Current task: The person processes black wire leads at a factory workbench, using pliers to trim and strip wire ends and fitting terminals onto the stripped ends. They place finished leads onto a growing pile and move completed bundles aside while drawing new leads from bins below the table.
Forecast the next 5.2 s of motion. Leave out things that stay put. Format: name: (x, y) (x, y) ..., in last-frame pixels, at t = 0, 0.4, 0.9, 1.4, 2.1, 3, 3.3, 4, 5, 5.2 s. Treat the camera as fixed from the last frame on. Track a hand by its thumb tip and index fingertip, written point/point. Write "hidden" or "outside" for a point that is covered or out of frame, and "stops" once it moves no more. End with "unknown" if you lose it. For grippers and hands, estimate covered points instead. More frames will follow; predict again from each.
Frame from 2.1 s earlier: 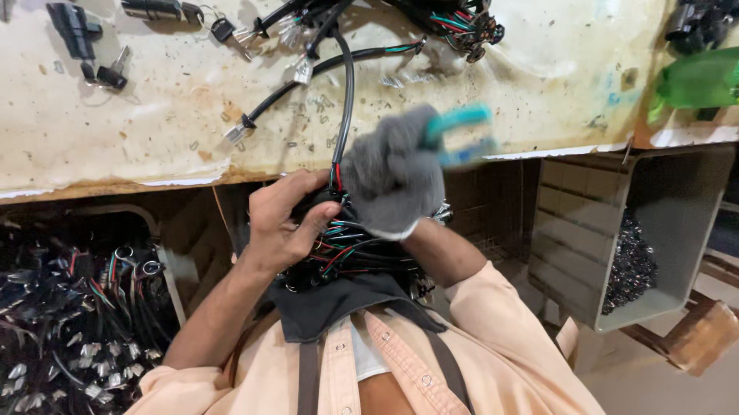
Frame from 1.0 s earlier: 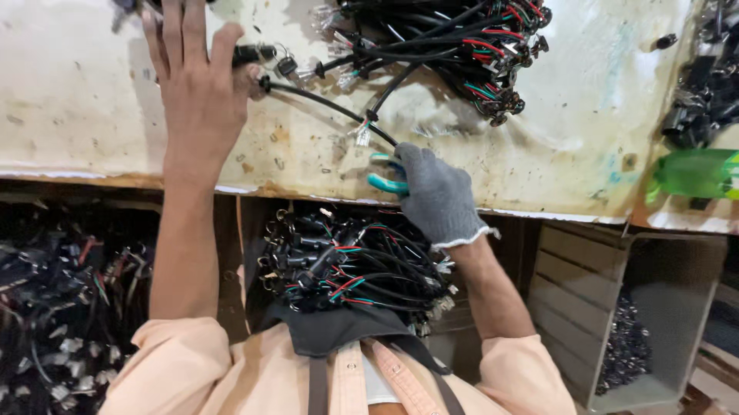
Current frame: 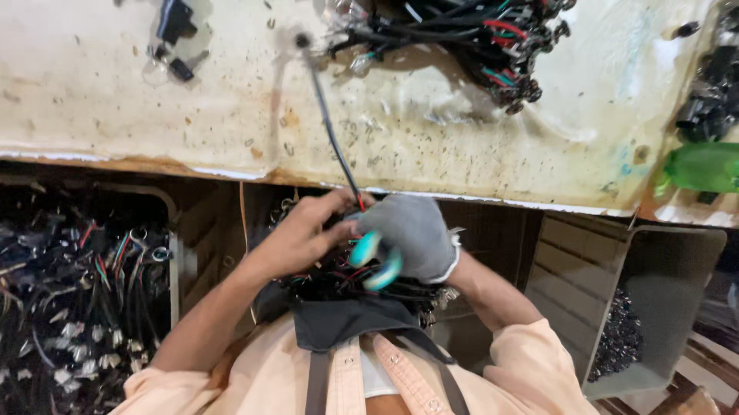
teal-handled pliers: (374, 251) (437, 230) (493, 206) (462, 63) (427, 143) (422, 213) (442, 191) (452, 113) (463, 26) outside
black wire lead: (330, 134) (330, 126) (304, 131) hidden hidden hidden hidden hidden hidden hidden
black wire lead: hidden hidden hidden hidden (391, 67) (373, 110) (323, 113) hidden hidden hidden
black ignition lock barrel: (173, 21) (173, 21) (173, 21) (173, 21) (175, 17) (379, 194) (364, 186) hidden hidden hidden
left hand: (362, 230)/(368, 206) (368, 226)/(374, 211) (360, 217)/(378, 192) (333, 245)/(351, 200) (203, 5)/outside (380, 200)/(390, 185) (378, 197)/(377, 180) (342, 278)/(355, 248) outside outside
right hand: (364, 243)/(356, 234) (397, 215)/(401, 207) (404, 195)/(409, 188) (459, 46)/(472, 17) (436, 146)/(443, 124) (412, 197)/(418, 185) (414, 180)/(420, 170) (459, 101)/(452, 70) (448, 48)/(472, 7) outside

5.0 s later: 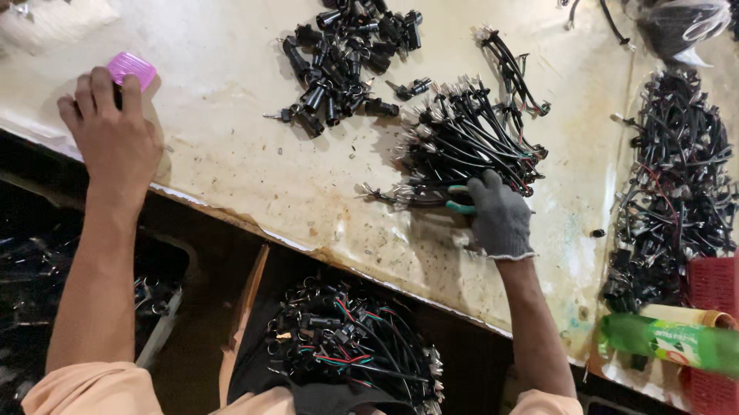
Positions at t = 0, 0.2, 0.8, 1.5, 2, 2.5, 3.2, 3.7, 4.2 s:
teal-handled pliers: (464, 199) (508, 181) (472, 192) (431, 238) (428, 276) (395, 350) (498, 276) (497, 169) (423, 225)
pink mobile phone: (120, 83) (116, 85) (95, 112) (95, 112) hidden hidden hidden hidden hidden
black wire lead: hidden hidden hidden (414, 207) (402, 221) (372, 249) (376, 263) hidden hidden
black ignition lock barrel: (308, 121) (308, 121) (308, 121) (301, 133) (376, 281) (381, 305) (396, 323) hidden hidden
left hand: (140, 105)/(129, 64) (145, 98)/(129, 57) (333, 148)/(340, 115) (308, 160)/(320, 142) (371, 283)/(385, 274) (396, 313)/(400, 305) (388, 341)/(408, 299) (359, 290)/(376, 254) (363, 144)/(371, 114)
right hand: (453, 210)/(472, 191) (510, 177)/(514, 170) (466, 194)/(469, 175) (438, 236)/(437, 219) (419, 287)/(440, 266) (400, 325)/(405, 315) (470, 277)/(475, 272) (487, 170)/(488, 159) (431, 233)/(442, 219)

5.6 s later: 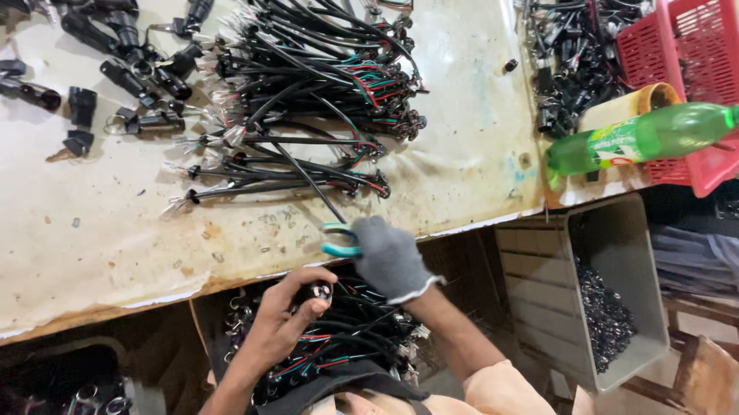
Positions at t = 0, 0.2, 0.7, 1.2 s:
teal-handled pliers: (349, 241) (384, 235) (396, 266) (371, 213)
black wire lead: (314, 187) (322, 184) (295, 216) (288, 209)
black ignition lock barrel: (316, 293) (298, 283) stops
left hand: (322, 294)/(326, 272) (304, 287)/(313, 269) (316, 287)/(317, 269) (310, 287)/(309, 260)
right hand: (361, 240)/(361, 226) (349, 252)/(351, 244) (357, 263)/(362, 265) (351, 236)/(352, 224)

